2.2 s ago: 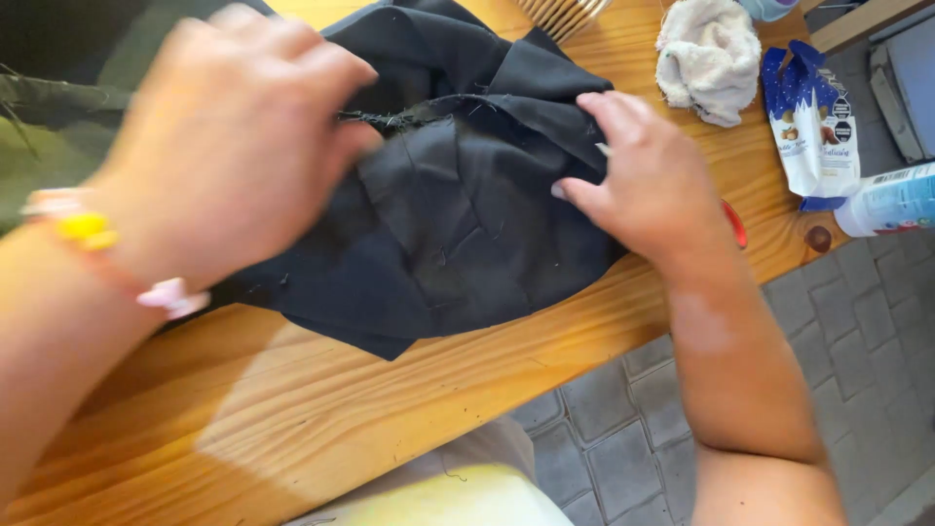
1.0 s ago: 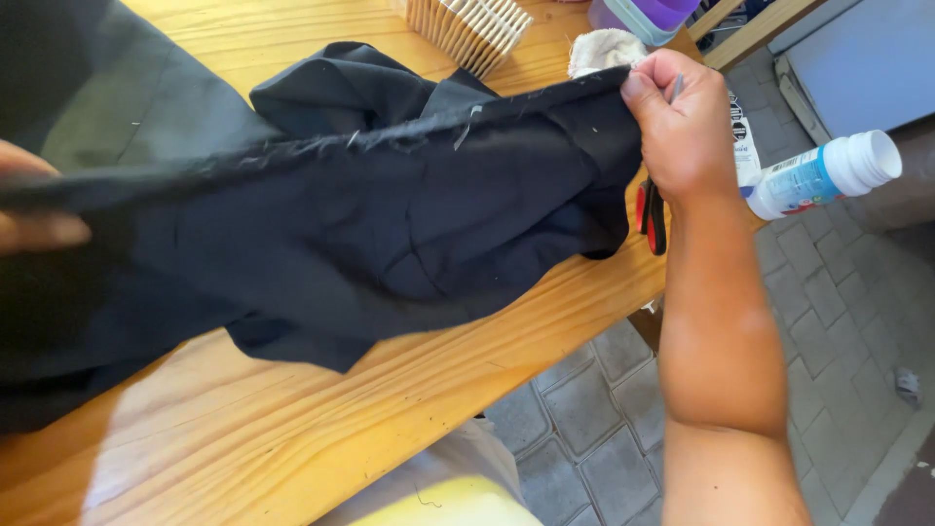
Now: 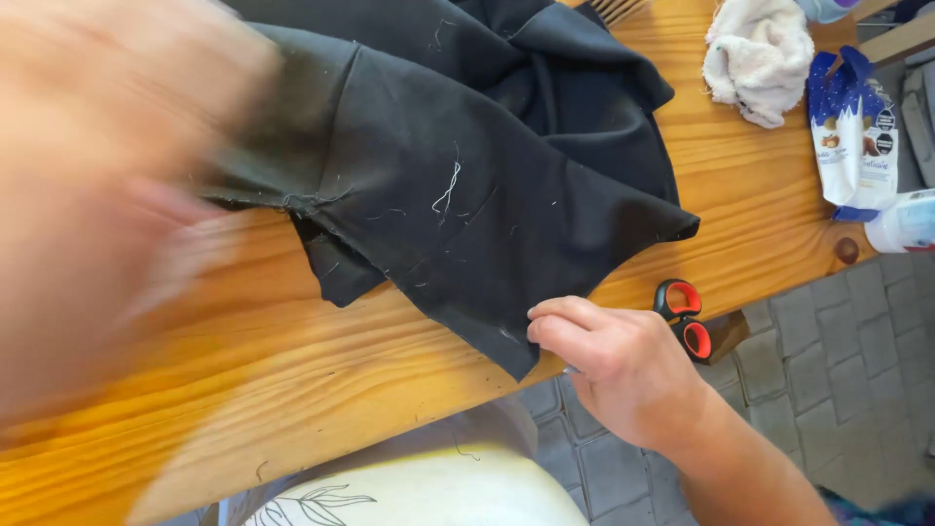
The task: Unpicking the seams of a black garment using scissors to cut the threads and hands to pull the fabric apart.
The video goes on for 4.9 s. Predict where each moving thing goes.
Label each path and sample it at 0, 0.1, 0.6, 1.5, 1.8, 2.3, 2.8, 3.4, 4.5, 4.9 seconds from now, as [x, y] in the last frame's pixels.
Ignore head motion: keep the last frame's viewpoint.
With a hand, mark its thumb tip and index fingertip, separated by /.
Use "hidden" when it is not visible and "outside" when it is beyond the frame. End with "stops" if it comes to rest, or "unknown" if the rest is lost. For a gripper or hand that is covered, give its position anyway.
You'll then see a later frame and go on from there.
black garment: [416, 146] [343, 117] [314, 143] [318, 165] [314, 137] [309, 143] [222, 138] [249, 131] [236, 129] [228, 125]
scissors with red and black handles: [675, 316] [675, 315] [670, 314] [575, 321] [532, 314] [607, 294] [560, 270] [556, 174] [519, 183] [520, 185]
left hand: [250, 226]/[360, 146] [362, 282]/[419, 225] [407, 269]/[396, 272] [334, 254]/[336, 236] [438, 291]/[424, 247] [399, 253]/[405, 247] [357, 280]/[429, 257] [374, 226]/[408, 225] [399, 253]/[405, 236] [391, 238]/[392, 225]
right hand: [603, 365]/[545, 338] [608, 366]/[548, 339] [612, 347]/[570, 343] [502, 288]/[510, 276] [475, 290]/[477, 260] [457, 283]/[461, 263] [500, 234]/[489, 239] [433, 203]/[431, 215] [424, 208]/[393, 218] [431, 207]/[398, 224]

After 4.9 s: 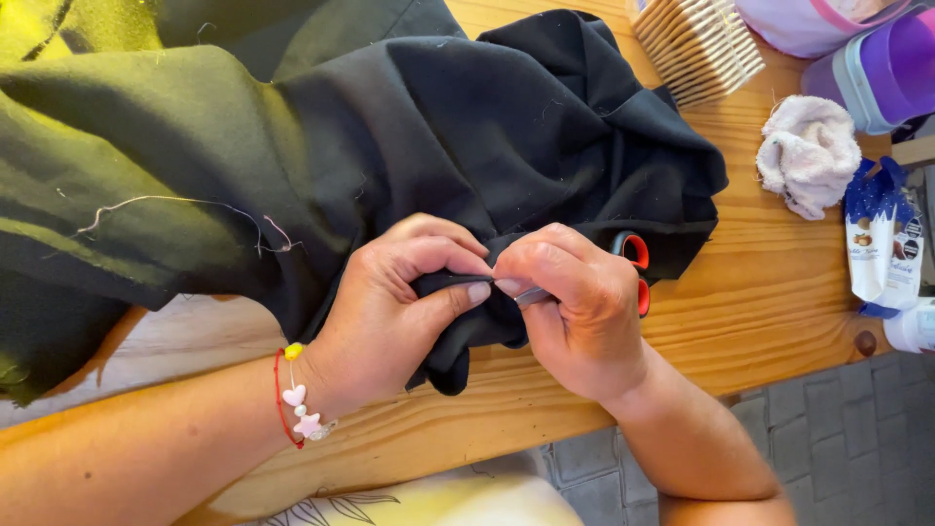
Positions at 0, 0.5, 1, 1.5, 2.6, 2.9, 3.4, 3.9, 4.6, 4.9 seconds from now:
black garment: [365, 168] [356, 172] [362, 173] [367, 174] [366, 177] [369, 183] stops
scissors with red and black handles: [628, 266] [628, 266] [602, 271] [581, 275] [595, 305] [607, 345] [602, 337] [602, 337] [589, 334] [596, 300]
left hand: [487, 290]/[492, 279] [493, 281]/[502, 279] [491, 282]/[496, 296] [497, 289]/[515, 286] [496, 306]/[510, 302] [482, 295]/[500, 299] [478, 293]/[499, 299] [479, 292]/[500, 295] [487, 300]/[501, 305] [483, 303]/[500, 311]
right hand: [534, 269]/[504, 281] [537, 261]/[512, 280] [567, 245]/[576, 159] [535, 295]/[532, 296] [535, 311]/[550, 315] [520, 317]/[529, 322] [503, 297]/[526, 308] [502, 295]/[525, 308] [499, 301]/[521, 304] [537, 278]/[554, 280]

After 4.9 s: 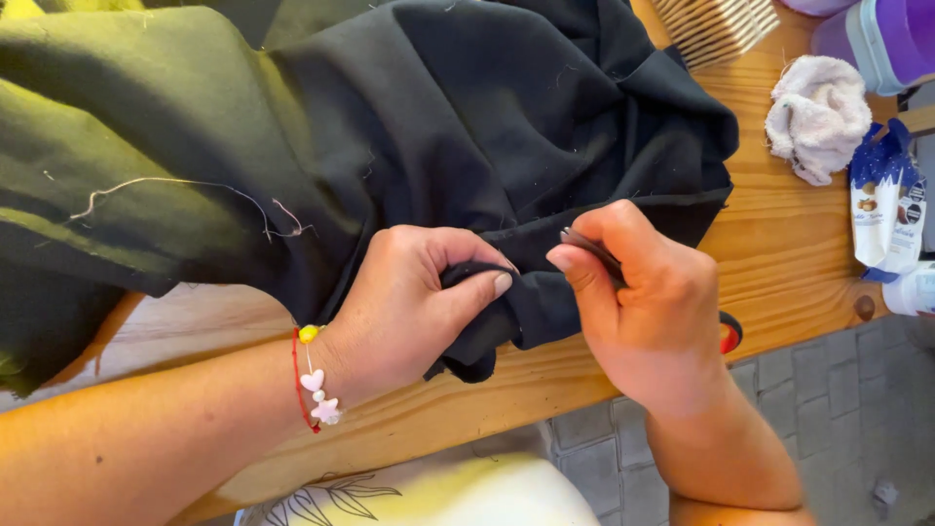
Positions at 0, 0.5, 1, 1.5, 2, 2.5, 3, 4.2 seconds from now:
scissors with red and black handles: [617, 270] [593, 275] [565, 281] [647, 194] [623, 283] [603, 305] stops
right hand: [554, 249]/[572, 251] [529, 267]/[521, 250] [544, 257]/[541, 268] [607, 216]/[632, 162] [551, 282]/[550, 277] [535, 286]/[551, 291] [524, 274]/[543, 290] [515, 272]/[536, 287]

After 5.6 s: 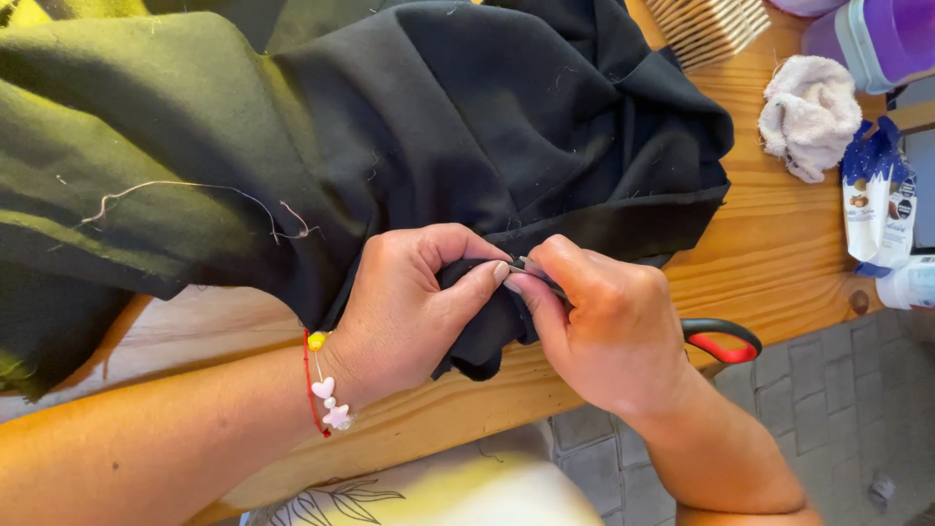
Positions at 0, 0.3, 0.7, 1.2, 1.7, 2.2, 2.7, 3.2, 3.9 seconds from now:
black garment: [368, 161] [371, 161] [368, 159] [372, 159] [371, 161] [370, 161] [371, 160] [377, 146] [420, 147]
scissors with red and black handles: [621, 310] [624, 308] [613, 305] [630, 308] [628, 309] [618, 305] [604, 304] [689, 271] [705, 373]
left hand: [501, 264]/[515, 271] [502, 265]/[515, 269] [505, 268]/[516, 275] [491, 265]/[516, 273] [495, 264]/[520, 271] [499, 266]/[516, 275] [500, 266]/[514, 277] [513, 290]/[534, 290] [563, 282]/[570, 291]
right hand: [520, 274]/[542, 284] [521, 271]/[544, 283] [520, 269]/[540, 279] [520, 275]/[545, 285] [518, 273]/[545, 286] [515, 270]/[537, 273] [523, 280]/[525, 244] [595, 286]/[556, 281] [615, 323]/[648, 321]

